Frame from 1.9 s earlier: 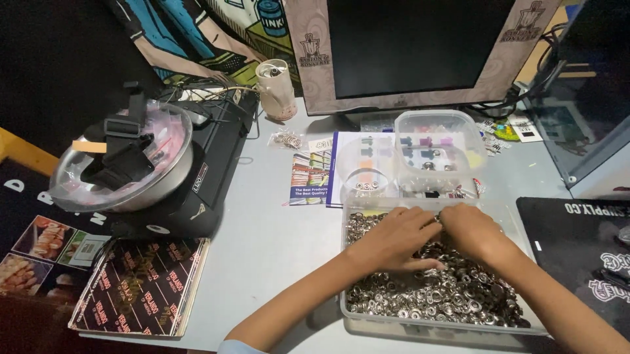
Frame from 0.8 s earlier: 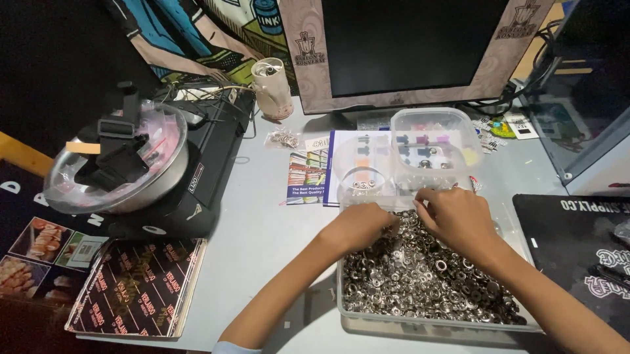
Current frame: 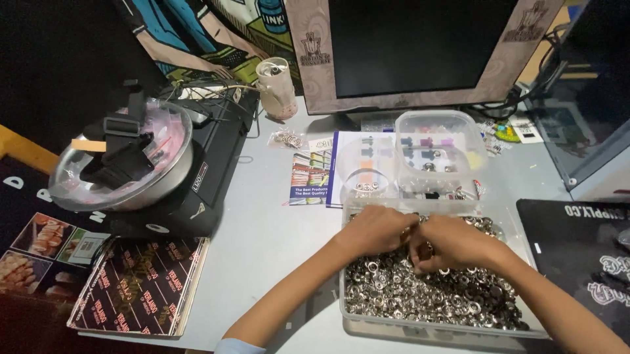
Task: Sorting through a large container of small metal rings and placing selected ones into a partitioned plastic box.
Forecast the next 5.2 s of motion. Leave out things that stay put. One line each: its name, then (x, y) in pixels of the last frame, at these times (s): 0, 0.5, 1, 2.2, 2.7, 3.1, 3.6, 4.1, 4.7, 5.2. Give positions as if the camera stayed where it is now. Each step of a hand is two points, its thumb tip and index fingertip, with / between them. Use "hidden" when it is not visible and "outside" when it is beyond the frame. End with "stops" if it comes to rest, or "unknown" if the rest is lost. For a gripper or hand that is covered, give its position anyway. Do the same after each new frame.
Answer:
left hand: (404, 236)/(413, 226) (412, 224)/(421, 219) (403, 190)/(410, 190) (413, 254)/(416, 233) (419, 261)/(421, 258) (394, 197)/(393, 218) (408, 215)/(405, 226) (387, 233)/(390, 226) (387, 239)/(391, 234) (390, 239)/(392, 234)
right hand: (419, 269)/(419, 260) (417, 271)/(418, 265) (414, 209)/(411, 208) (433, 190)/(437, 173) (426, 192)/(422, 179) (420, 234)/(416, 227) (419, 273)/(416, 269) (423, 240)/(419, 237) (431, 234)/(410, 227) (429, 249)/(423, 249)

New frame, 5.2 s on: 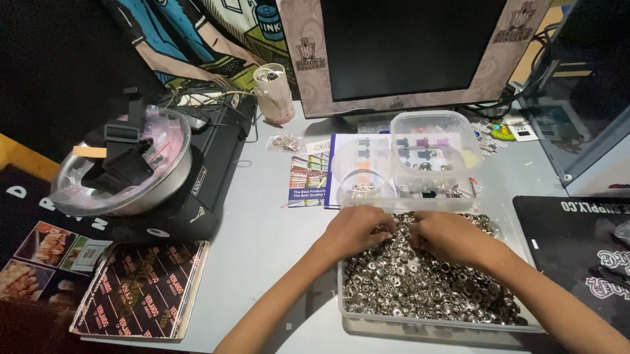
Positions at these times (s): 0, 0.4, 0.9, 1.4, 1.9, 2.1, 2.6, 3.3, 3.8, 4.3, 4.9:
small silver metal ring: hidden (399, 230) (396, 218) (427, 169) hidden hidden hidden hidden hidden hidden hidden
small silver metal ring: hidden hidden hidden hidden hidden hidden hidden hidden hidden (397, 220) (407, 194)
left hand: (387, 237)/(388, 232) (393, 236)/(394, 230) (394, 223)/(393, 219) (392, 233)/(392, 227) (389, 228)/(391, 225) (384, 226)/(389, 223) (386, 233)/(389, 227) (381, 236)/(390, 229) (387, 239)/(391, 232) (393, 233)/(395, 222) (393, 220)/(395, 215)
right hand: (426, 247)/(420, 247) (411, 235)/(400, 232) (405, 218)/(398, 213) (434, 171)/(431, 164) (428, 185)/(423, 175) (406, 242)/(390, 235) (423, 243)/(420, 239) (422, 269)/(415, 256) (417, 245)/(405, 245) (405, 223)/(397, 219) (414, 198)/(409, 192)

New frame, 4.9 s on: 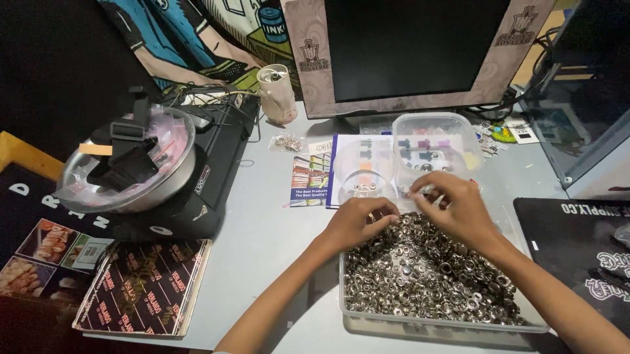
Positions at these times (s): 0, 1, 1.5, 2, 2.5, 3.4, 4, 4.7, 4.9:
small silver metal ring: (408, 194) (425, 168) hidden hidden hidden hidden hidden hidden hidden
small silver metal ring: hidden hidden hidden hidden hidden hidden (398, 233) (399, 222) (410, 193)
left hand: (395, 219)/(397, 215) (384, 233)/(389, 227) (381, 232)/(388, 227) (387, 228)/(392, 225) (386, 235)/(390, 226) (385, 236)/(390, 228) (391, 236)/(391, 231) (395, 227)/(395, 224) (393, 230)/(394, 225)
right hand: (416, 198)/(411, 192) (439, 187)/(429, 174) (415, 216)/(406, 205) (423, 224)/(420, 223) (412, 238)/(401, 237) (411, 241)/(404, 231) (404, 235)/(394, 223) (404, 218)/(398, 216) (417, 197)/(413, 193)

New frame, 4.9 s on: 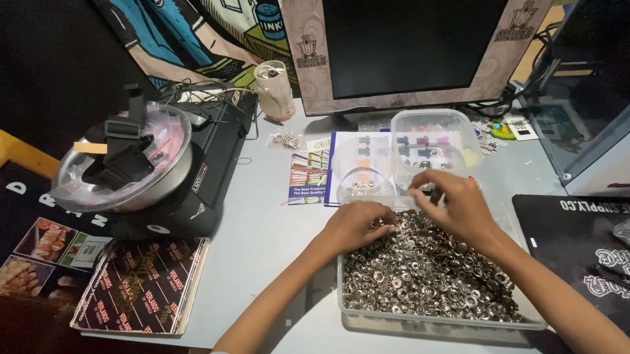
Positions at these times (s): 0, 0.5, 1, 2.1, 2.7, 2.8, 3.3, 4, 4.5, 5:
small silver metal ring: (408, 191) (433, 168) hidden hidden hidden hidden hidden hidden hidden hidden
small silver metal ring: hidden hidden hidden hidden hidden hidden hidden hidden (396, 235) (401, 222)
right hand: (415, 195)/(412, 190) (440, 177)/(436, 171) (414, 213)/(408, 203) (417, 228)/(411, 224) (428, 240)/(421, 236) (406, 262)/(399, 258) (431, 236)/(423, 236) (421, 277)/(411, 271) (411, 246)/(403, 242) (408, 227)/(400, 221)

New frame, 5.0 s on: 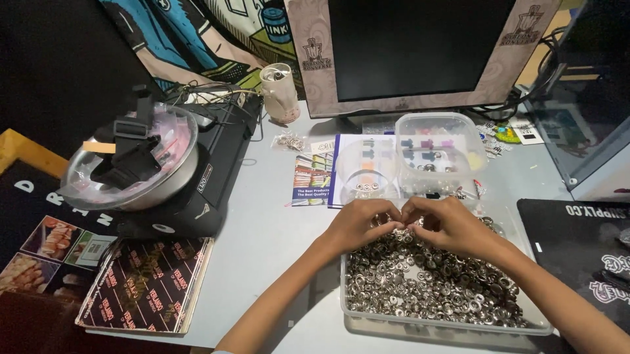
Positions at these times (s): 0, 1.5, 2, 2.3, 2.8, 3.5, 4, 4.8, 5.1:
small silver metal ring: hidden hidden (399, 229) (399, 232) (402, 228) (399, 231) (399, 233) (459, 160) hidden
left hand: (399, 226)/(398, 221) (390, 235)/(390, 227) (390, 235)/(391, 228) (394, 239)/(395, 232) (394, 233)/(395, 229) (399, 235)/(395, 228) (399, 231)/(395, 229) (394, 239)/(399, 225) (393, 240)/(397, 228)
right hand: (412, 231)/(403, 224) (419, 267)/(415, 265) (411, 228)/(402, 223) (408, 235)/(403, 227) (410, 229)/(403, 223) (407, 231)/(398, 226) (404, 235)/(396, 228) (468, 166)/(462, 161) (465, 171)/(457, 165)

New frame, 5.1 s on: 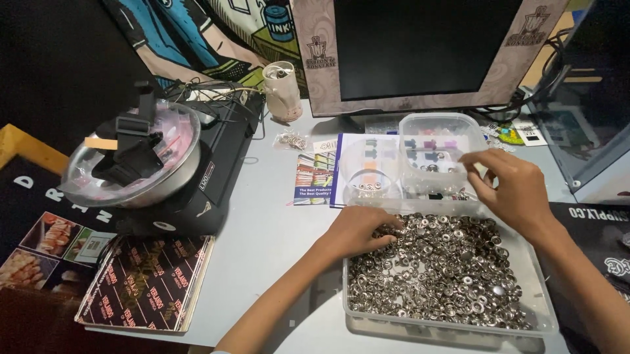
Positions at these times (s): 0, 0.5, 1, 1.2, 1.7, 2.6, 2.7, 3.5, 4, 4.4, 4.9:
small silver metal ring: hidden hidden hidden hidden hidden (406, 234) (406, 235) (406, 224) (436, 179) hidden hidden
left hand: (395, 240)/(400, 228) (393, 242)/(399, 233) (397, 252)/(409, 226) (396, 261)/(403, 243) (394, 250)/(397, 248) (401, 237)/(403, 231) (400, 238)/(402, 232) (398, 239)/(399, 236) (391, 253)/(391, 249) (392, 258)/(392, 251) (394, 253)/(392, 239)
right hand: (470, 172)/(462, 166) (455, 222)/(460, 228) (415, 238)/(406, 241) (419, 225)/(411, 226) (414, 238)/(409, 233) (410, 232)/(407, 232) (410, 233)/(409, 233) (413, 228)/(407, 225) (437, 183)/(440, 182) (424, 215)/(422, 215) (431, 230)/(424, 224)

